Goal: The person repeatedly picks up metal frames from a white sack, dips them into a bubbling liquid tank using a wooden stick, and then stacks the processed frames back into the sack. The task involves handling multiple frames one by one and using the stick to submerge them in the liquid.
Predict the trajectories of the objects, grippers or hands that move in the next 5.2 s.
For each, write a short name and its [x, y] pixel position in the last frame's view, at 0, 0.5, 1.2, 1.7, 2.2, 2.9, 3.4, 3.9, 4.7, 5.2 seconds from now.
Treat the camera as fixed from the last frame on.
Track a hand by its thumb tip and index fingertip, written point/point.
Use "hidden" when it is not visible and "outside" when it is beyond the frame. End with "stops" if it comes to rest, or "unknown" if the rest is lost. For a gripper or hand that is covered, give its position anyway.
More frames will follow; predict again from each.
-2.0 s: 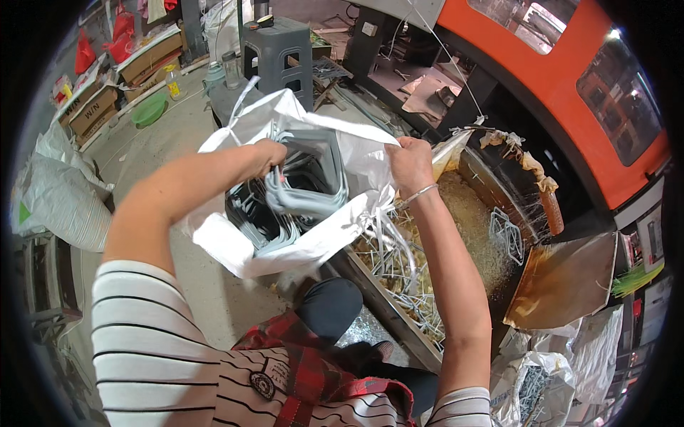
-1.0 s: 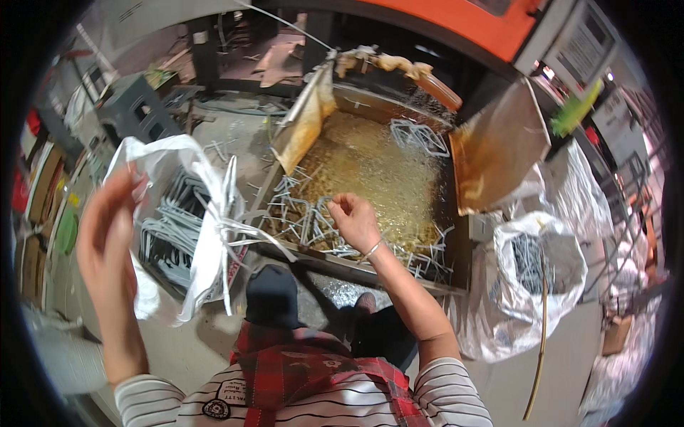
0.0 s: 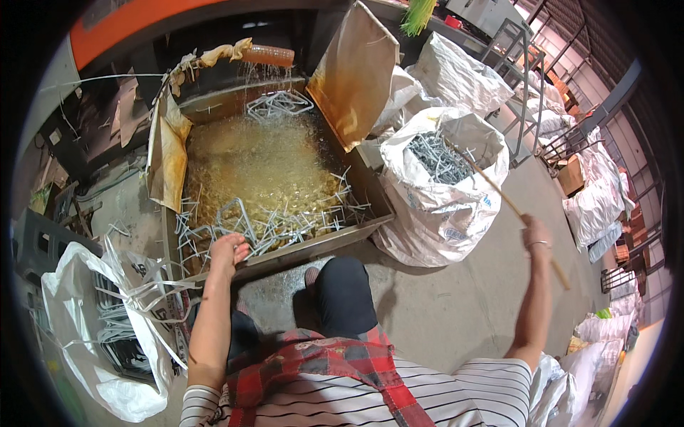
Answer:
bamboo stick: [508, 203] [562, 156] [414, 140] [341, 121] [322, 137] [361, 179] [424, 205] [475, 163] [514, 193] [496, 202]
tangled bunch of grey frames: [279, 105] [279, 105] [279, 105] [276, 107] [264, 126] [262, 162] [278, 188] [317, 199] stops
left hand: [236, 237]/[240, 235] [214, 226]/[215, 223] [225, 222]/[224, 218] [232, 249]/[234, 246] [235, 245]/[238, 242] [230, 242]/[233, 238] [222, 245]/[225, 244] [231, 246]/[234, 247] [207, 247]/[209, 249] [195, 251]/[190, 252]
right hand: [528, 229]/[526, 219] [598, 282]/[596, 280] [515, 236]/[515, 232] [349, 124]/[351, 125] [337, 138]/[337, 139] [406, 186]/[401, 180] [515, 216]/[503, 202] [602, 207]/[595, 184] [538, 212]/[538, 213] [361, 198]/[358, 194]

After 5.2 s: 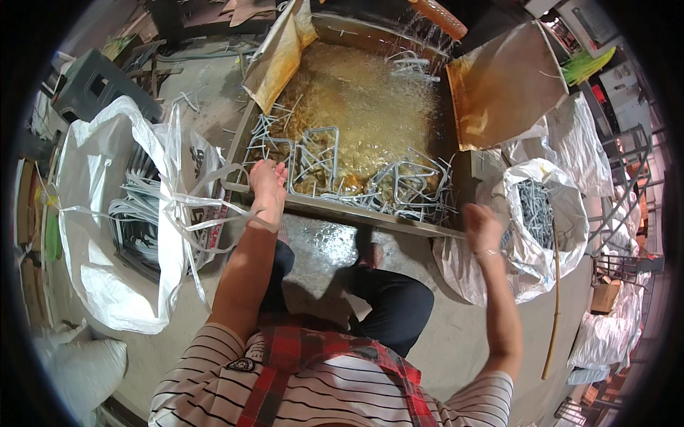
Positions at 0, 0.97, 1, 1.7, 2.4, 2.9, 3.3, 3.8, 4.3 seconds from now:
grey U-shaped frame: [270, 156] [276, 161] [276, 160] [311, 129] [348, 138] [358, 142] [343, 133] [356, 129] [356, 128]
pair of joined grey frames: [318, 160] [320, 167] [319, 167] [387, 133] [405, 129] [376, 143] [351, 136] [361, 140] [362, 136]
grey cross-shaped sprue: hidden [317, 168] [316, 168] [378, 143] [395, 156] [377, 144] [358, 139] [364, 141] [364, 146]
left hand: [271, 162]/[265, 159] [299, 172]/[296, 177] [301, 169]/[298, 175] [317, 130]/[316, 126] [354, 137]/[356, 137] [360, 139]/[366, 141] [337, 127]/[350, 121] [336, 135]/[356, 130] [323, 121]/[354, 135]
right hand: [470, 213]/[469, 208] [329, 162]/[331, 173] [329, 162]/[331, 173] [400, 140]/[396, 139] [428, 160]/[417, 155] [397, 157]/[390, 164] [372, 163]/[361, 168] [398, 166]/[391, 169] [409, 160]/[386, 157]

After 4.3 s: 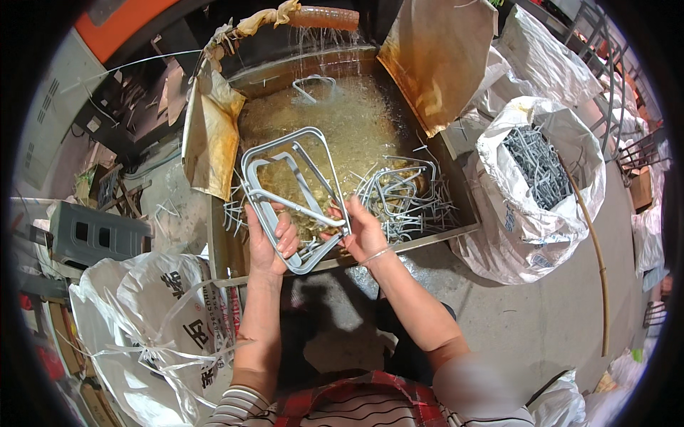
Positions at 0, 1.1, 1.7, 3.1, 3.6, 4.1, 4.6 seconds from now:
grey U-shaped frame: [280, 197] [294, 213] stops
pair of joined grey frames: [296, 199] [308, 223] [313, 225] stops
grey cross-shaped sprue: [299, 209] [310, 232] stops
left hand: [246, 210]/[280, 207] [266, 203]/[281, 217] [270, 204]/[286, 223] stops
right hand: [354, 197]/[335, 202] [350, 229]/[360, 216] [352, 232]/[363, 221] [348, 233]/[361, 222] stops

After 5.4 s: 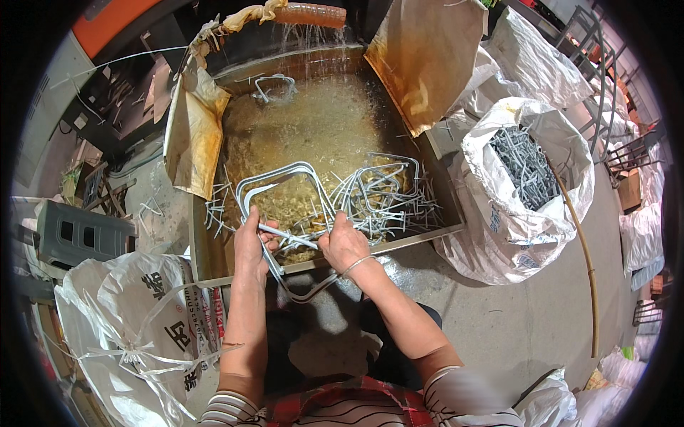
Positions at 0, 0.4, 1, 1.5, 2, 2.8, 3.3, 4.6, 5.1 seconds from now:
grey U-shaped frame: [277, 216] [277, 216] [277, 216] [276, 216] [276, 216] [276, 217] [276, 216] [275, 213] [252, 205]
pair of joined grey frames: [291, 230] [291, 230] [291, 230] [290, 230] [290, 230] [291, 230] [291, 230] [290, 226] [269, 209]
grey cross-shaped sprue: [291, 237] [291, 237] [291, 237] [290, 237] [290, 238] [291, 238] [291, 238] [291, 233] [273, 218]
left hand: [253, 208]/[263, 221] [253, 208]/[262, 221] [253, 208]/[262, 222] [252, 208]/[261, 221] [249, 207]/[260, 223] [249, 208]/[259, 223] [248, 207]/[260, 223] [236, 212]/[257, 215] [225, 206]/[233, 215]
right hand: [326, 236]/[340, 225] [327, 235]/[341, 224] [326, 236]/[341, 224] [328, 235]/[339, 226] [327, 236]/[341, 223] [325, 237]/[341, 221] [327, 235]/[341, 217] [327, 228]/[340, 221] [323, 223]/[325, 222]

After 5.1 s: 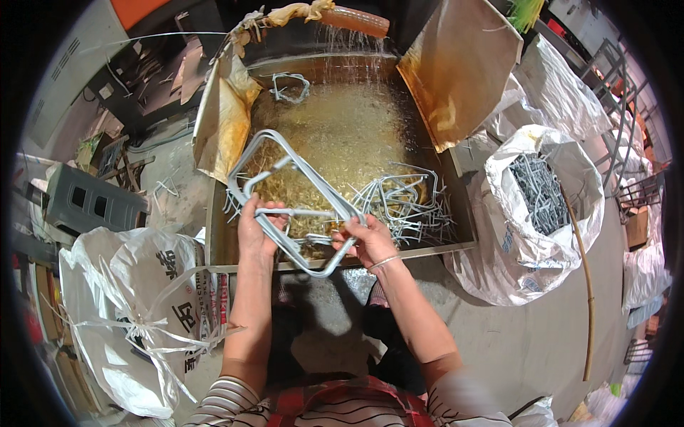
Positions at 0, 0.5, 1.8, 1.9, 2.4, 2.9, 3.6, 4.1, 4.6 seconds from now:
bamboo stick: [588, 278] [588, 278] [588, 278] [588, 278] [588, 278] [588, 278] [588, 278] [587, 250] [638, 253]
grey U-shaped frame: [280, 197] [287, 217] [275, 218] [268, 213] [282, 231] [239, 213] [259, 217] [267, 219] [283, 222]
pair of joined grey frames: [297, 203] [299, 203] [312, 196] [303, 190] [308, 217] [249, 178] [262, 213] [269, 217] [285, 220]
grey cross-shaped sprue: [299, 212] [307, 213] [308, 229] [308, 231] [321, 245] [381, 273] hidden hidden hidden
left hand: [253, 194]/[260, 204] [261, 192]/[270, 202] [276, 189]/[289, 191] [265, 183]/[280, 186] [267, 188]/[275, 191] [207, 193]/[215, 191] [256, 192]/[255, 181] [263, 194]/[265, 189] [281, 199]/[280, 193]
right hand: [348, 224]/[349, 222] [356, 219]/[350, 221] [361, 175]/[378, 144] [356, 224]/[359, 192] [331, 269]/[333, 266] [375, 251]/[379, 282] [541, 215]/[550, 192] [601, 280]/[604, 283] unknown

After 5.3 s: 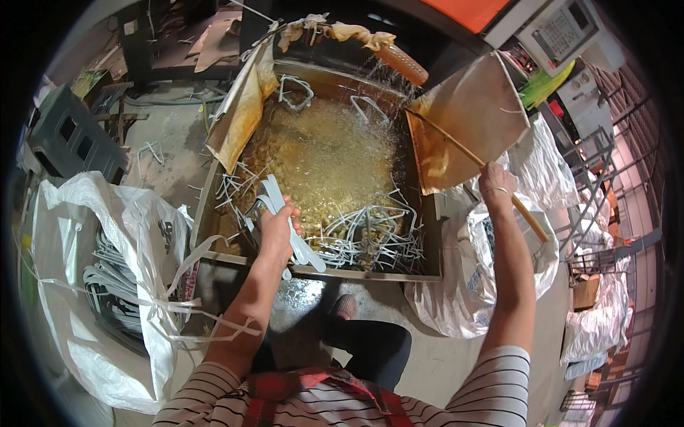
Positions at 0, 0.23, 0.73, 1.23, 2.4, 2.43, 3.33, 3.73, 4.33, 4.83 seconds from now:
bamboo stick: [479, 162] [458, 156] [452, 174] [392, 127] [443, 188] [441, 187] [411, 228] [452, 256] [502, 275] [567, 307]
grey U-shaped frame: [286, 226] [282, 224] [284, 229] [283, 228] [291, 228] [289, 228] [271, 223] [254, 218] [257, 213] [263, 214]
pair of joined grey frames: [289, 224] [284, 222] [286, 226] [285, 226] [293, 226] [291, 225] [273, 221] [256, 216] [259, 212] [266, 213]
grey U-shaped frame: [295, 93] [295, 93] [295, 93] [295, 93] [302, 137] [300, 138] [282, 155] [283, 196] [314, 211] [314, 211]
grey U-shaped frame: [370, 110] [358, 108] [347, 116] [347, 119] [345, 121] [342, 122] [301, 149] [292, 169] [323, 198] [323, 198]
left hand: [291, 206]/[288, 200] [287, 205]/[285, 200] [290, 206]/[288, 202] [287, 204]/[284, 201] [295, 206]/[293, 202] [293, 206]/[291, 201] [269, 195]/[270, 196] [247, 188]/[250, 188] [254, 184]/[254, 187] [267, 187]/[270, 188]
right hand: [489, 171]/[490, 175] [464, 164]/[471, 168] [490, 191]/[501, 198] [411, 133]/[412, 136] [472, 199]/[480, 206] [470, 198]/[478, 206] [471, 242]/[482, 249] [522, 279]/[533, 286] [580, 326]/[585, 337] [573, 406]/[570, 417]

